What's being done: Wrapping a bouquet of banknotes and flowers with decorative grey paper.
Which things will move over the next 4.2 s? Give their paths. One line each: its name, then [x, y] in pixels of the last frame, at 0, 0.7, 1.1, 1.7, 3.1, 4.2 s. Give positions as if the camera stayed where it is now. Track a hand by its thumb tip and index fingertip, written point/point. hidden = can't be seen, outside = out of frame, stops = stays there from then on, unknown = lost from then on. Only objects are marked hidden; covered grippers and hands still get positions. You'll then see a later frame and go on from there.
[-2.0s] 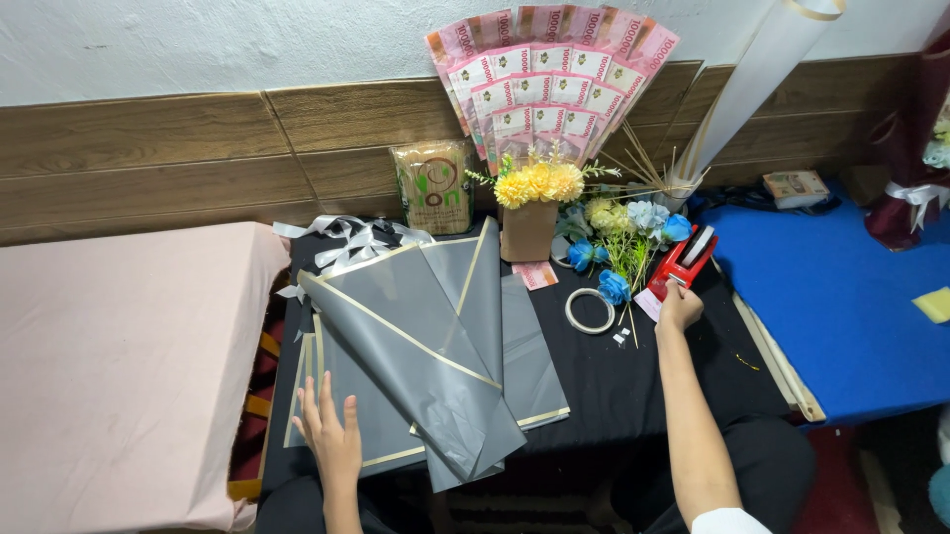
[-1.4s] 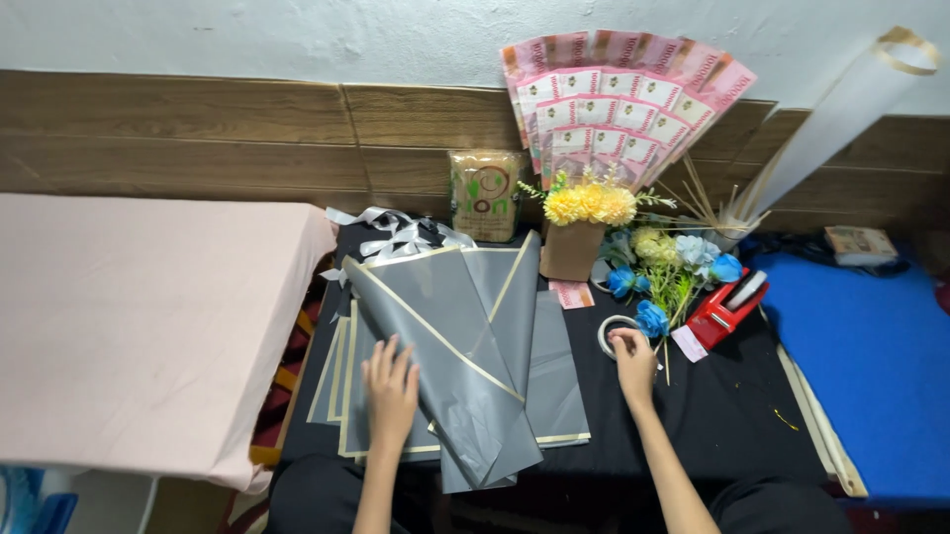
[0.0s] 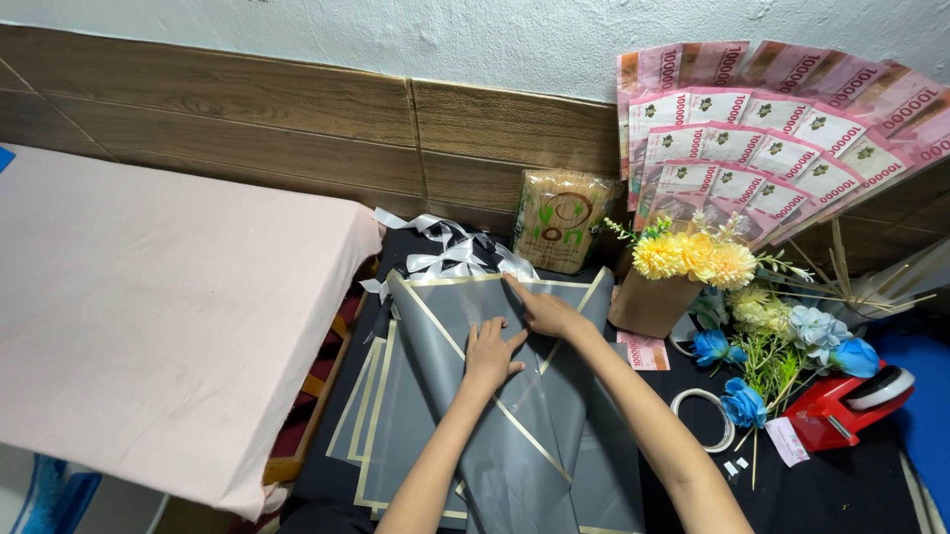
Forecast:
banknote bouquet with yellow flowers: [723, 197] [723, 197] [723, 197] [723, 197] [723, 197] [769, 198]
left hand: [525, 365]/[525, 334] [524, 366]/[522, 321] [527, 361]/[524, 313] [465, 414]/[455, 392] [468, 449]/[455, 432] [495, 470]/[461, 427]
right hand: [529, 318]/[504, 275] [529, 324]/[522, 267] [544, 323]/[544, 274] [633, 480]/[620, 475] [575, 435]/[574, 430] [683, 292]/[688, 282]

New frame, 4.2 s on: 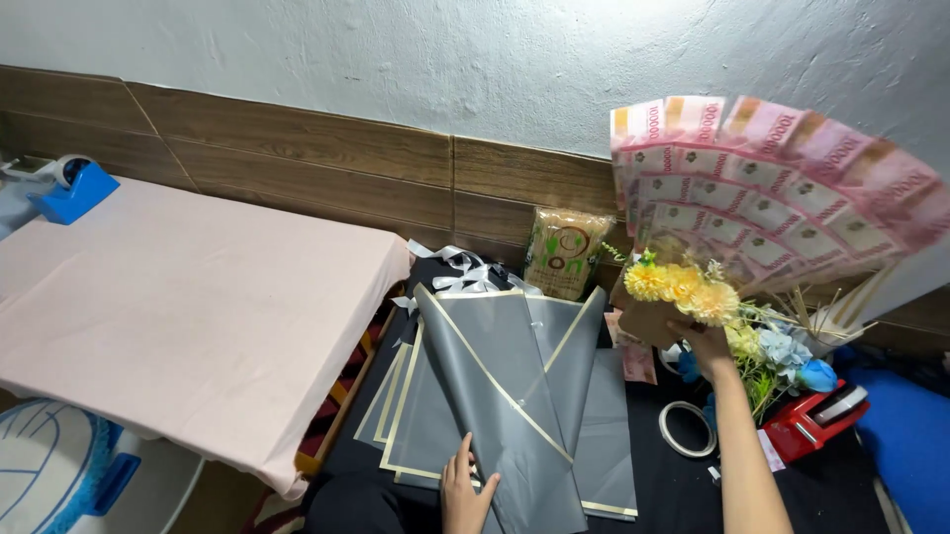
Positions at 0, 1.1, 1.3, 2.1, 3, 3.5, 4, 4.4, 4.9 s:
banknote bouquet with yellow flowers: [718, 237] [529, 426] [529, 426] [529, 407] stops
folded grey wrapping paper: [514, 393] [515, 336] [514, 336] [516, 325] stops
left hand: [497, 475]/[468, 433] [487, 471]/[479, 445] [488, 471]/[479, 444] [484, 481]/[479, 451] [492, 481]/[477, 456] [491, 483]/[475, 450] [493, 489]/[478, 475] [491, 489]/[475, 471] [506, 471]/[490, 482]
right hand: [668, 322]/[674, 315] [546, 508]/[556, 491] [547, 512]/[552, 498] [554, 495]/[564, 485] [535, 507]/[562, 463] [537, 511]/[563, 468] [568, 480]/[578, 471] [565, 476]/[571, 470] [554, 485]/[573, 477]

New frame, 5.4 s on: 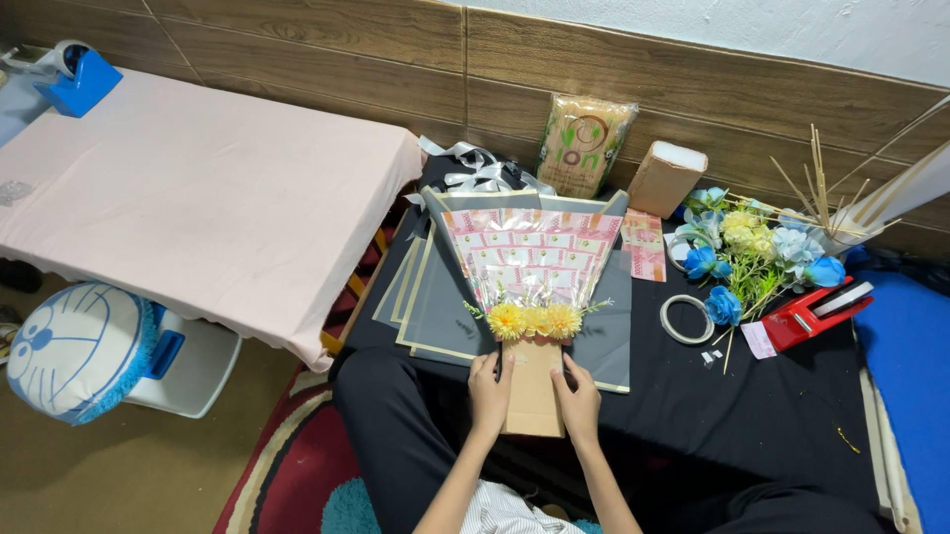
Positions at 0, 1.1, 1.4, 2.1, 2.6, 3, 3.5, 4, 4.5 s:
left hand: [510, 357]/[506, 357] [510, 356]/[490, 340] [509, 356]/[495, 338] [511, 356]/[498, 338] [512, 358]/[503, 345] stops

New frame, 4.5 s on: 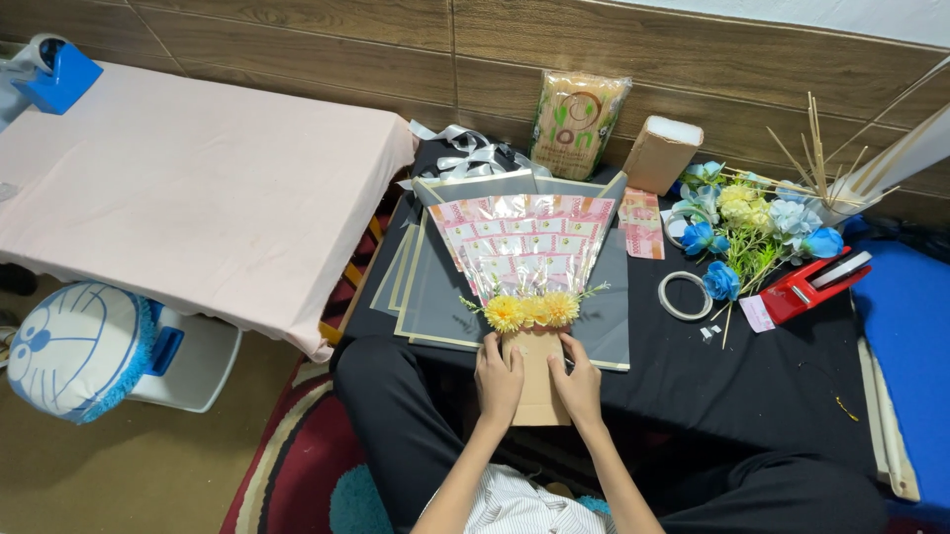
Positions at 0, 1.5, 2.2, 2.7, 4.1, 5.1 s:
folded grey wrapping paper: [521, 193] [547, 187] [562, 182] stops
left hand: [514, 350]/[500, 334] [551, 356]/[497, 304] [546, 349]/[504, 301] stops
right hand: [551, 355]/[560, 333] [568, 330]/[557, 332] [569, 325]/[560, 328] [567, 327]/[559, 337] [823, 308]/[829, 292] [788, 294]/[786, 295]

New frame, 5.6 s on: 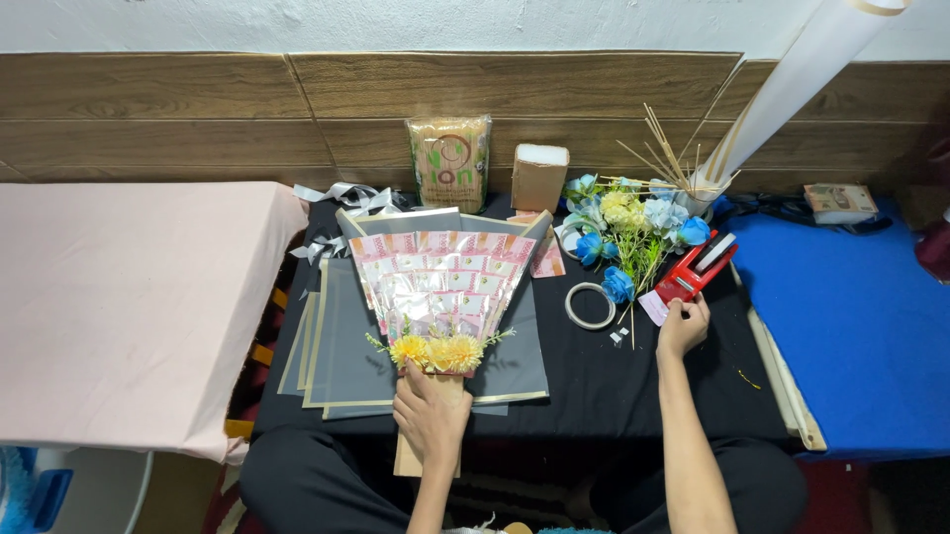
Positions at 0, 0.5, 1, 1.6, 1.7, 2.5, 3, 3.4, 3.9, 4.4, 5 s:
right hand: [677, 301]/[671, 304] [541, 364]/[532, 365] [472, 398]/[462, 376] [478, 390]/[478, 382] [478, 389]/[479, 382] [471, 385]/[476, 376] [465, 385]/[471, 375] [460, 387]/[472, 372] [468, 389]/[477, 377] [477, 376]/[472, 385] [457, 384]/[463, 389]

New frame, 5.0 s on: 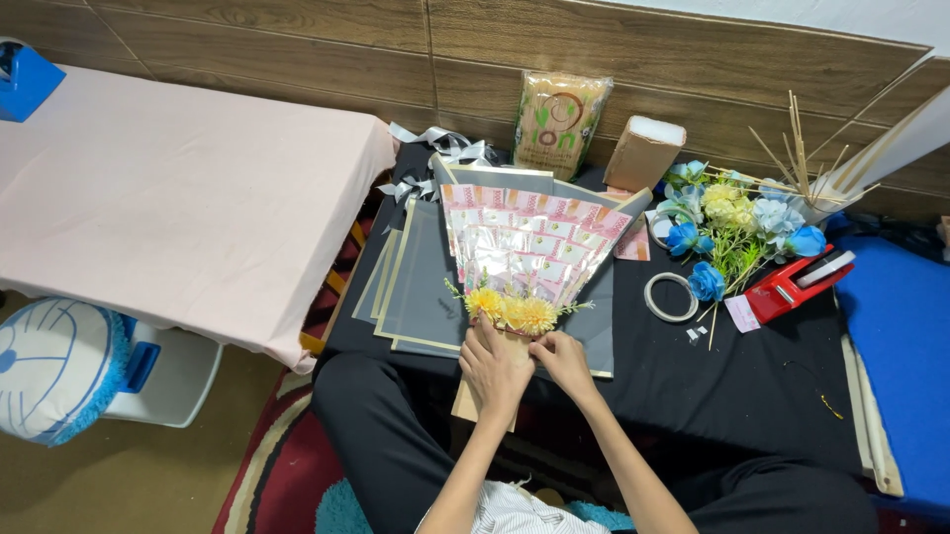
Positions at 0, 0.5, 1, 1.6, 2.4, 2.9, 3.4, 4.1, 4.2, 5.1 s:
banknote bouquet with yellow flowers: [520, 277] [517, 278] [519, 280] [521, 281] [521, 280] [522, 283] [521, 283] [523, 284] [523, 287] [535, 291]
folded grey wrapping paper: [539, 187] [535, 187] [538, 187] [543, 188] [542, 187] [543, 189] [542, 190] [535, 191] [532, 191] [522, 196]
left hand: [524, 353]/[480, 313] [521, 355]/[479, 312] [538, 352]/[481, 314] [530, 357]/[483, 314] [529, 359]/[484, 314] [523, 356]/[478, 314] [510, 354]/[479, 313] [491, 355]/[475, 325] [492, 358]/[480, 333] [521, 361]/[509, 345]
right hand: [530, 346]/[534, 351] [534, 332]/[522, 345] [537, 348]/[519, 349] [554, 347]/[526, 349] [555, 347]/[547, 352] [526, 346]/[534, 349] [521, 346]/[535, 349] [524, 350]/[538, 355] [528, 355]/[540, 357] [565, 360]/[571, 357]

